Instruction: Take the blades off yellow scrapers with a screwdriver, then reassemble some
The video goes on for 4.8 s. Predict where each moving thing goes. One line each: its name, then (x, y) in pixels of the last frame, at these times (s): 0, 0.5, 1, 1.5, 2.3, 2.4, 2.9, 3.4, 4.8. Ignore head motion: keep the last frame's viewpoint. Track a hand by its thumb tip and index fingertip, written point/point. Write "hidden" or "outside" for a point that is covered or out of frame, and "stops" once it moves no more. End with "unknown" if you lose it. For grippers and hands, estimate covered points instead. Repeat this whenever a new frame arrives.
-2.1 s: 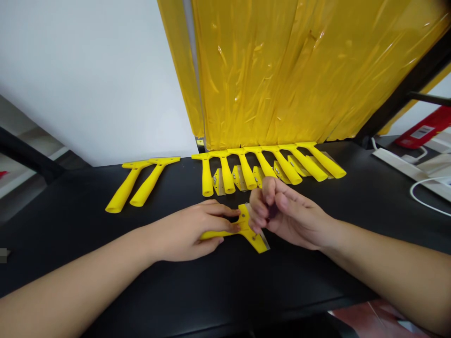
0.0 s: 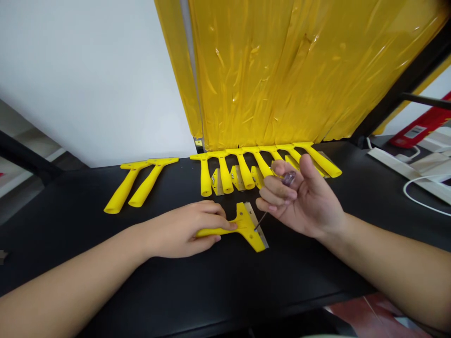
yellow scraper handle: (225, 229) (211, 208) (212, 210) (232, 218) (215, 204) (216, 204) (215, 203) (215, 200) (203, 217)
small screwdriver: (273, 201) (270, 198) (272, 196) (268, 206) (264, 204) (262, 215) (265, 206) (262, 219) (261, 225)
yellow clamp plate: hidden (250, 232) (250, 232) (250, 232) (250, 232) (250, 232) (250, 232) (248, 235) (242, 226)
metal scraper blade: (257, 225) (262, 237) (262, 237) (262, 237) (262, 237) (262, 237) (262, 237) (260, 240) (247, 218)
left hand: (217, 237)/(241, 233) (203, 217)/(214, 214) (201, 218)/(213, 216) (216, 227)/(235, 225) (202, 212)/(209, 212) (201, 210)/(207, 211) (202, 210)/(210, 209) (202, 207)/(211, 205) (196, 225)/(193, 228)
right hand: (300, 149)/(282, 177) (293, 147)/(285, 169) (278, 163)/(280, 180) (249, 213)/(241, 201) (250, 212)/(247, 213) (249, 222)/(245, 221) (258, 212)/(255, 213) (248, 228)/(246, 224) (248, 246)/(243, 223)

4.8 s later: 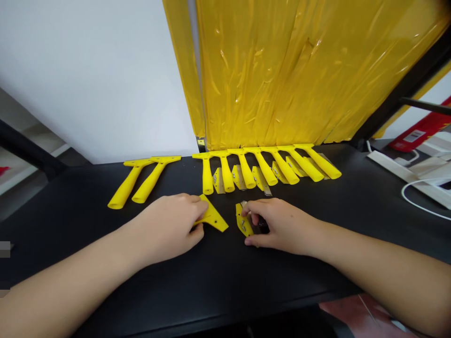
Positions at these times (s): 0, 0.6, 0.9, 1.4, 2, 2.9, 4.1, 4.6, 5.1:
yellow scraper handle: (204, 214) (207, 220) (211, 222) (217, 226) (219, 226) (216, 219) stops
small screwdriver: (261, 223) (261, 223) (260, 223) (261, 226) (268, 223) (281, 225) (272, 224) (275, 220) (272, 227)
metal scraper blade: (248, 215) (248, 217) (247, 217) (248, 219) (251, 225) (249, 219) (257, 217) (259, 217) (256, 224)
left hand: (198, 222)/(194, 225) (207, 229)/(212, 218) (210, 229)/(227, 214) (216, 232)/(235, 221) (218, 232)/(237, 219) (215, 233)/(239, 237) stops
right hand: (248, 243)/(244, 221) (246, 244)/(242, 220) (246, 243)/(240, 220) (245, 243)/(247, 228) (256, 238)/(249, 226) (261, 242)/(252, 231) (273, 224)/(264, 220) (275, 223)/(266, 221) (277, 230)/(262, 227)

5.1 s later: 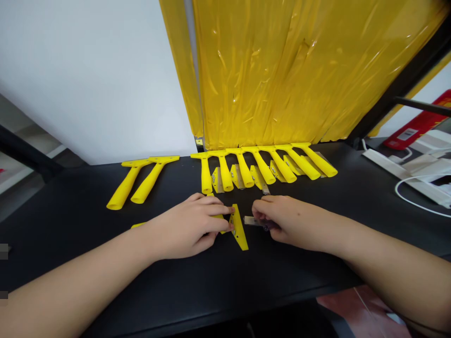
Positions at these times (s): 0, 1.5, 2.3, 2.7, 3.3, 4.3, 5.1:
yellow scraper handle: (217, 216) (214, 216) (208, 215) (201, 217) (233, 217) (263, 157) (265, 158)
small screwdriver: (271, 224) (258, 213) (260, 215) hidden hidden (275, 223) (275, 223)
metal scraper blade: (255, 222) (248, 232) stops
left hand: (215, 231)/(235, 234) (212, 230)/(236, 233) (194, 223)/(213, 214) (193, 225)/(209, 217) (226, 190)/(206, 187) (217, 193)/(209, 188) (218, 194)/(209, 191)
right hand: (275, 228)/(261, 225) (244, 224)/(245, 217) (255, 221)/(249, 216) (253, 219)/(250, 212) (240, 269)/(225, 250) (262, 175)/(257, 160) (264, 169)/(262, 158)

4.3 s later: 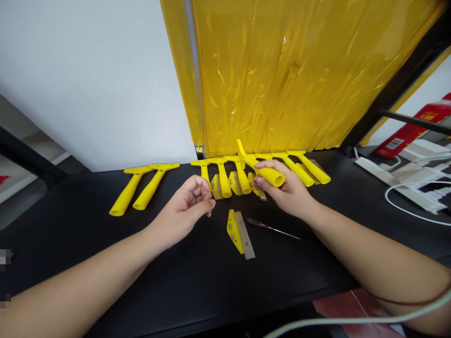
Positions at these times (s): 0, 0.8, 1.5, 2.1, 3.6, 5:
yellow scraper handle: (259, 166) (262, 167) (274, 155) (261, 167) (267, 156) (268, 155)
yellow clamp plate: (234, 231) (234, 231) (234, 231) (234, 231) (238, 233) (193, 185)
metal scraper blade: (245, 235) (245, 235) (245, 235) (245, 235) (246, 238) (196, 189)
left hand: (217, 200)/(209, 195) (217, 201)/(208, 198) (219, 201)/(210, 196) (219, 195)/(216, 196) (235, 239)/(251, 233) (194, 191)/(201, 193)
right hand: (258, 182)/(254, 169) (260, 177)/(259, 167) (289, 150)/(285, 149) (286, 146)/(281, 168) (259, 183)/(265, 176) (262, 174)/(267, 170)

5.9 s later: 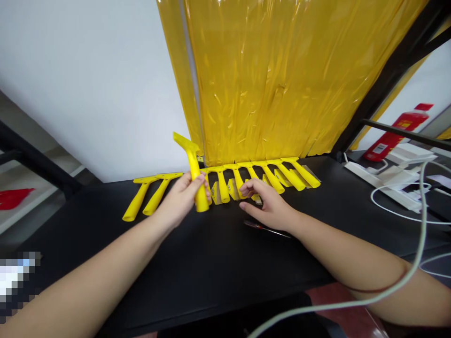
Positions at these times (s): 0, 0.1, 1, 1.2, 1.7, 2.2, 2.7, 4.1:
yellow scraper handle: (195, 171) (182, 168) (177, 179) (180, 181) (184, 188) stops
small screwdriver: (266, 228) (266, 228) (266, 228) (266, 228) (266, 228) (266, 228) (266, 228) (248, 202)
yellow scraper with blade: (159, 192) (159, 192) (159, 192) (159, 192) (159, 192) (161, 184) (152, 191) (232, 232)
left hand: (205, 176)/(205, 178) (191, 175)/(185, 168) (179, 192)/(181, 180) (186, 189)/(186, 183) (186, 186)/(188, 180) (171, 185)/(171, 181) (161, 187)/(156, 179) (233, 243)/(245, 238)
right hand: (241, 205)/(241, 194) (245, 199)/(244, 191) (248, 198)/(246, 195) (248, 199)/(246, 196) (247, 200)/(246, 199) (251, 194)/(252, 194) (251, 196)/(252, 198) (246, 201)/(253, 192)

